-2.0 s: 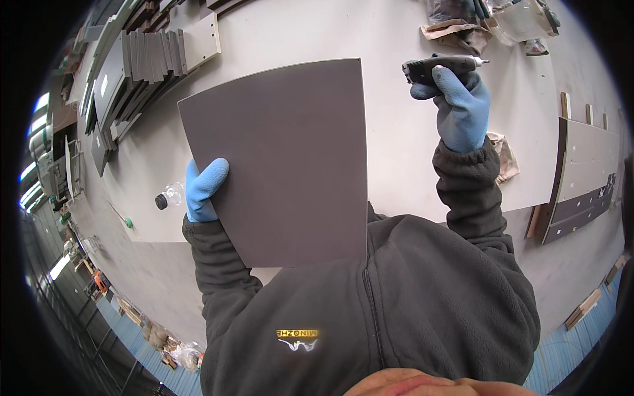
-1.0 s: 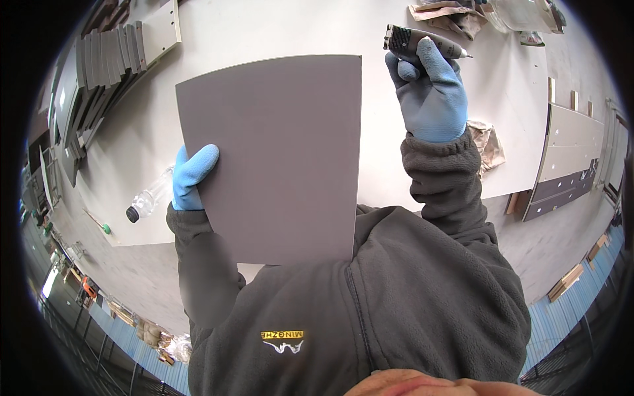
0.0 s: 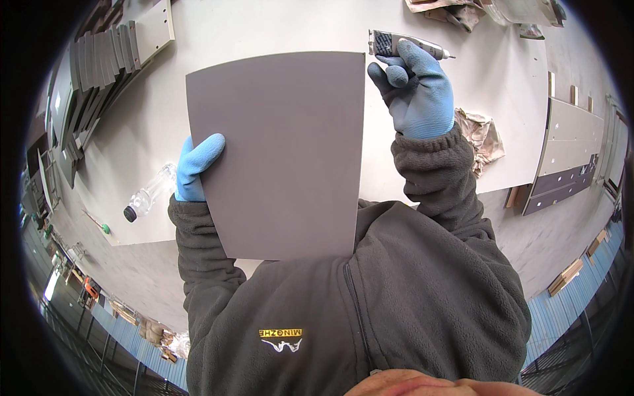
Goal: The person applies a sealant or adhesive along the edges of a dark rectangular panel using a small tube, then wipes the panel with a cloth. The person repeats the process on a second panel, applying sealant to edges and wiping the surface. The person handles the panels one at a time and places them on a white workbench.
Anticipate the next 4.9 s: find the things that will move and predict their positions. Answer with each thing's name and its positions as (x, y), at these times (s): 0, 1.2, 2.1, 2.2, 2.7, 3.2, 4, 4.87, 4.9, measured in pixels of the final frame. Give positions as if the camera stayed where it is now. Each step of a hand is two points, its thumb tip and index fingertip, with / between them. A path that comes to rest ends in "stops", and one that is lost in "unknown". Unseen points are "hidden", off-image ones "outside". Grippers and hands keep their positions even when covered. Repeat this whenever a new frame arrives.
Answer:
dark gray rectangular panel: (280, 156) (280, 155) (281, 156) (281, 156) (279, 154) (277, 152) (280, 153) (255, 152) (251, 152)
small gray sealant tube: (409, 46) (409, 42) (409, 46) (413, 48) (428, 65) (400, 88) (421, 53) (408, 113) (409, 115)
left hand: (215, 143)/(232, 118) (210, 140)/(229, 115) (213, 140)/(230, 117) (212, 141)/(229, 118) (212, 141)/(229, 115) (209, 139)/(228, 113) (211, 139)/(229, 114) (184, 146)/(207, 122) (181, 146)/(203, 122)
right hand: (408, 46)/(398, 44) (401, 42)/(392, 40) (402, 44)/(392, 43) (405, 45)/(396, 43) (405, 59)/(407, 53) (393, 81)/(399, 68) (421, 51)/(407, 51) (417, 108)/(393, 115) (418, 106)/(393, 118)

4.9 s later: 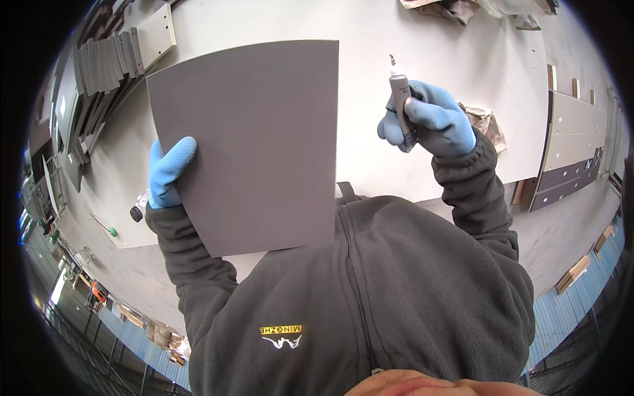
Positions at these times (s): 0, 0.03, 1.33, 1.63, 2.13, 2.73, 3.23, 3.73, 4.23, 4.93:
dark gray rectangular panel: (256, 148) (252, 148) (262, 162) (263, 163) (262, 164) (263, 164) (263, 164) (260, 158) (265, 139) (315, 118)
small gray sealant tube: (402, 105) (403, 107) (407, 128) (409, 129) (411, 130) (416, 127) (417, 124) (418, 121) (377, 112) (388, 128)
left hand: (188, 144)/(209, 121) (184, 144)/(206, 122) (200, 162)/(211, 133) (201, 164)/(212, 133) (202, 166)/(211, 134) (203, 168)/(212, 135) (202, 167)/(211, 134) (199, 154)/(214, 128) (218, 123)/(232, 111) (283, 109)/(286, 102)
right hand: (410, 100)/(388, 108) (411, 97)/(389, 111) (400, 99)/(394, 129) (406, 103)/(395, 130) (410, 105)/(399, 137) (420, 99)/(410, 136) (414, 112)/(401, 120) (410, 105)/(396, 123) (374, 106)/(369, 120) (387, 118)/(378, 131)

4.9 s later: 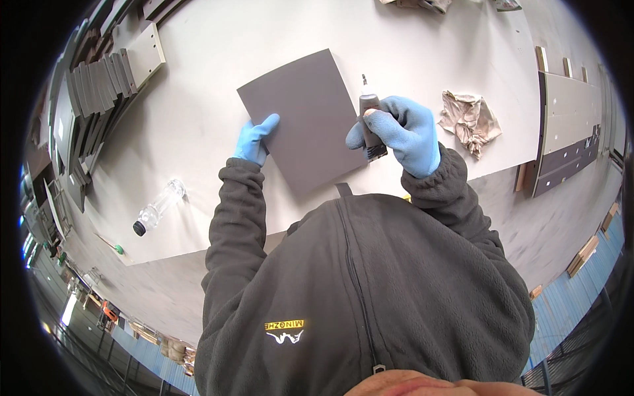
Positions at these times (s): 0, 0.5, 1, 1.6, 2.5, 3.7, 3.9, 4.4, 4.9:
small gray sealant tube: (371, 121) (362, 176) (349, 216) (309, 239) (307, 231) (320, 206) (335, 183) (377, 83) (379, 80)
left hand: (273, 115)/(276, 108) (312, 162)/(331, 140) (338, 210)/(359, 184) (305, 258)/(332, 229) (311, 256)/(341, 232) (320, 208)/(337, 222) (333, 181)/(346, 188) (264, 124)/(255, 128) (269, 116)/(267, 125)
right hand: (369, 111)/(362, 125) (363, 158)/(352, 176) (348, 245)/(343, 234) (318, 258)/(309, 254) (318, 252)/(320, 261) (331, 197)/(320, 185) (328, 179)/(316, 161) (367, 78)/(368, 70) (375, 77)/(367, 71)

